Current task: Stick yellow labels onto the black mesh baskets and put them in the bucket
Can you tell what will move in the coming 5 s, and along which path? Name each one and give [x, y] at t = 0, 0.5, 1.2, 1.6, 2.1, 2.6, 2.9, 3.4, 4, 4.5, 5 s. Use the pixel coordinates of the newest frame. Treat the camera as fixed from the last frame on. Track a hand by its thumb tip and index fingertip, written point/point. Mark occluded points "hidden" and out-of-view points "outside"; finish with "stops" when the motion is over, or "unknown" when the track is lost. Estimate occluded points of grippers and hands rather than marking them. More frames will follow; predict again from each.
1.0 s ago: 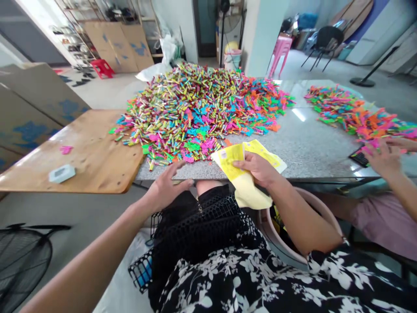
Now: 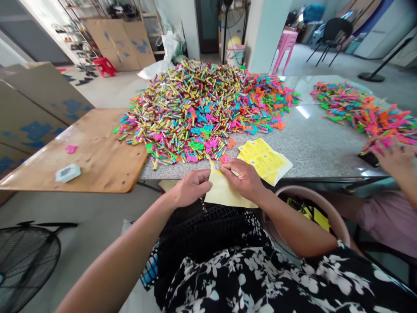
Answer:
pale yellow backing sheet: [227, 189] [227, 192] [136, 182] hidden hidden hidden hidden hidden hidden hidden hidden
yellow label: [212, 164] [237, 165] [269, 165] [243, 211] [235, 252] [232, 237] [230, 236] [231, 235] [229, 233] [228, 230] [227, 229]
black mesh basket: hidden hidden hidden hidden [228, 253] [230, 240] [228, 238] [229, 237] [228, 236] [227, 234] [224, 235]
left hand: [214, 186]/[215, 188] [212, 192]/[211, 195] [119, 183]/[118, 187] [147, 198]/[142, 200] [224, 242]/[221, 244] [218, 228]/[215, 231] [218, 227]/[213, 231] [219, 226]/[215, 230] [218, 230]/[215, 232] [217, 232]/[214, 213] [215, 245]/[213, 224]
right hand: [223, 170]/[220, 173] [220, 173]/[219, 177] [266, 168]/[266, 169] [264, 213]/[257, 216] [253, 241]/[245, 246] [247, 228]/[239, 228] [242, 224]/[236, 225] [244, 221]/[237, 224] [241, 234]/[244, 226] [239, 225]/[244, 227] [238, 224]/[242, 217]

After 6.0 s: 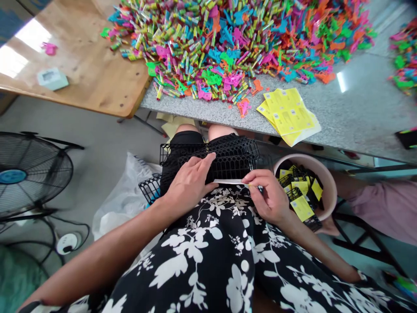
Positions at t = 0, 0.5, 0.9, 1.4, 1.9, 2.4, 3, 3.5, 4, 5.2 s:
yellow label: [229, 182] [252, 176] [236, 174] [233, 178] [231, 177] [231, 175] [231, 174] [231, 174] [234, 176] [337, 173]
black mesh basket: [218, 177] [218, 178] [225, 177] [230, 178] [230, 177] [230, 176] [229, 175] [230, 175] [231, 176] [334, 174]
sheet of yellow labels: [289, 112] [289, 112] [289, 112] [289, 112] [289, 112] [289, 112] [289, 112] [289, 112] [289, 112] [278, 92]
left hand: [215, 184]/[217, 156] [214, 183]/[219, 166] [216, 170]/[219, 173] [218, 166]/[216, 172] [219, 165]/[215, 170] [220, 163]/[216, 170] [218, 164]/[217, 166] [222, 183]/[224, 173] [220, 190]/[227, 165] [276, 93]/[267, 107]
right hand: [252, 189]/[250, 187] [271, 170]/[271, 170] [247, 162]/[249, 167] [247, 166]/[248, 171] [245, 169]/[246, 172] [244, 168]/[246, 172] [243, 169]/[246, 171] [234, 180]/[242, 168] [247, 192]/[244, 170] [276, 122]/[272, 117]

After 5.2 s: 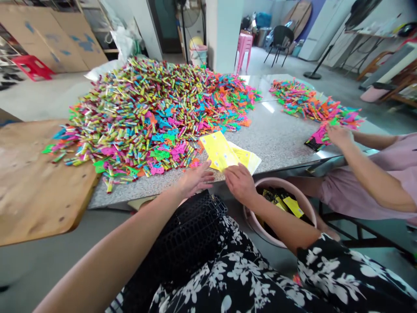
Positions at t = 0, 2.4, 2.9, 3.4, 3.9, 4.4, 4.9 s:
sheet of yellow labels: [219, 151] [222, 176] [224, 171] [227, 180] [226, 182] [221, 173] [218, 166]
yellow label: hidden hidden hidden hidden [218, 165] [231, 153] [243, 153]
left hand: [211, 162]/[213, 168] [218, 177]/[211, 148] [220, 172]/[212, 145] [219, 174]/[216, 150] [215, 174]/[215, 150] [209, 172]/[210, 151] [199, 165]/[203, 151]
right hand: [225, 178]/[222, 174] [217, 175]/[219, 167] [218, 170]/[217, 163] [220, 171]/[218, 167] [222, 167]/[219, 170] [238, 147]/[240, 157] [250, 149]/[249, 151]

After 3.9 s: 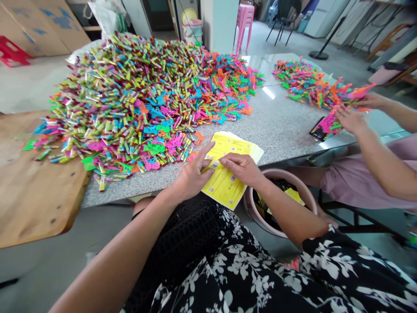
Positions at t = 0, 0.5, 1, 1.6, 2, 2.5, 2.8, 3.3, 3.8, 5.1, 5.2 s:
sheet of yellow labels: [226, 178] [220, 168] [217, 159] [213, 163] stops
yellow label: [218, 160] [232, 146] [240, 148] [160, 273] [166, 268] [167, 260] [168, 261] [172, 265] [174, 260] [192, 238] [194, 231]
black mesh basket: hidden hidden hidden [179, 269] [179, 269] [179, 261] [178, 261] [179, 261] [178, 258] [190, 235] [192, 227]
left hand: [214, 170]/[213, 143] [207, 167]/[208, 144] [197, 159]/[200, 144] [165, 260]/[168, 251] [164, 262]/[163, 267] [165, 255]/[163, 265] [167, 255]/[161, 263] [187, 270]/[179, 239] [178, 289]/[160, 252] [180, 251]/[187, 222] [179, 248]/[187, 226]
right hand: [222, 162]/[218, 166] [240, 139]/[241, 150] [253, 141]/[251, 144] [197, 259]/[183, 259] [197, 254]/[187, 254] [195, 246]/[187, 248] [198, 248]/[189, 243] [189, 261]/[175, 240] [204, 258]/[192, 228] [220, 229]/[222, 222] [226, 222]/[231, 217]

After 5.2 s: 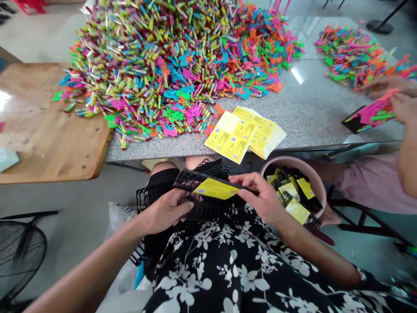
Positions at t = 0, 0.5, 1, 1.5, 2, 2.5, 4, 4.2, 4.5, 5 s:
sheet of yellow labels: [231, 136] [231, 136] [228, 132] [198, 169] [180, 162] [174, 166] outside [56, 305] [143, 296] [155, 293]
yellow label: [216, 189] [296, 195] [307, 187] stops
black mesh basket: [212, 187] [297, 197] [304, 187] stops
yellow label: hidden hidden hidden [201, 147] [182, 135] [169, 136] [208, 160] [201, 200] [185, 228] [190, 227]
left hand: [194, 205]/[201, 189] [174, 192]/[175, 180] unknown
right hand: [242, 191]/[246, 187] [294, 174]/[297, 174] [237, 154]/[228, 152] [224, 183]/[210, 186] [180, 163]/[180, 148] [163, 148]/[169, 147] [226, 167]/[219, 165] [216, 203]/[208, 207] [203, 227]/[196, 228] [208, 223]/[201, 227]

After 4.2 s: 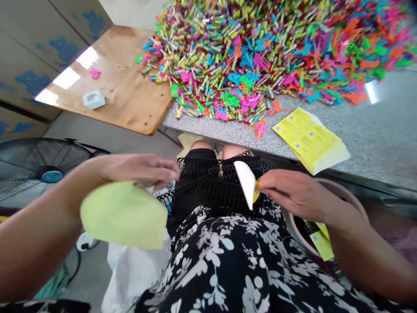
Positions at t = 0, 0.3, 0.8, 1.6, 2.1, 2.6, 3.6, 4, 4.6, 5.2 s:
sheet of yellow labels: [125, 215] [174, 242] [183, 244] [198, 241] [203, 240] [202, 239] [195, 236] [193, 237] [188, 231] [181, 230]
yellow label: [248, 183] [220, 203] [225, 204] [227, 203] [228, 202] [228, 202] [228, 203] [228, 203] [225, 196] [217, 187]
black mesh basket: [218, 198] [218, 198] [218, 198] [218, 198] [218, 198] [226, 202] [225, 203] [225, 203] [222, 196] [215, 187]
left hand: [172, 175]/[169, 176] [211, 198]/[199, 206] [212, 187]/[204, 204] [215, 200]/[207, 209] [217, 198]/[206, 208] [216, 198]/[205, 207] [210, 212]/[216, 185] [211, 214]/[211, 184] [211, 208]/[207, 181] [217, 209]/[212, 176]
right hand: [263, 192]/[253, 193] [238, 209]/[231, 208] [244, 208]/[235, 209] [247, 199]/[239, 201] [246, 196]/[241, 196] [248, 199]/[242, 197] [232, 214]/[238, 193] [232, 219]/[237, 193] [225, 214]/[224, 184] [224, 197]/[221, 182]

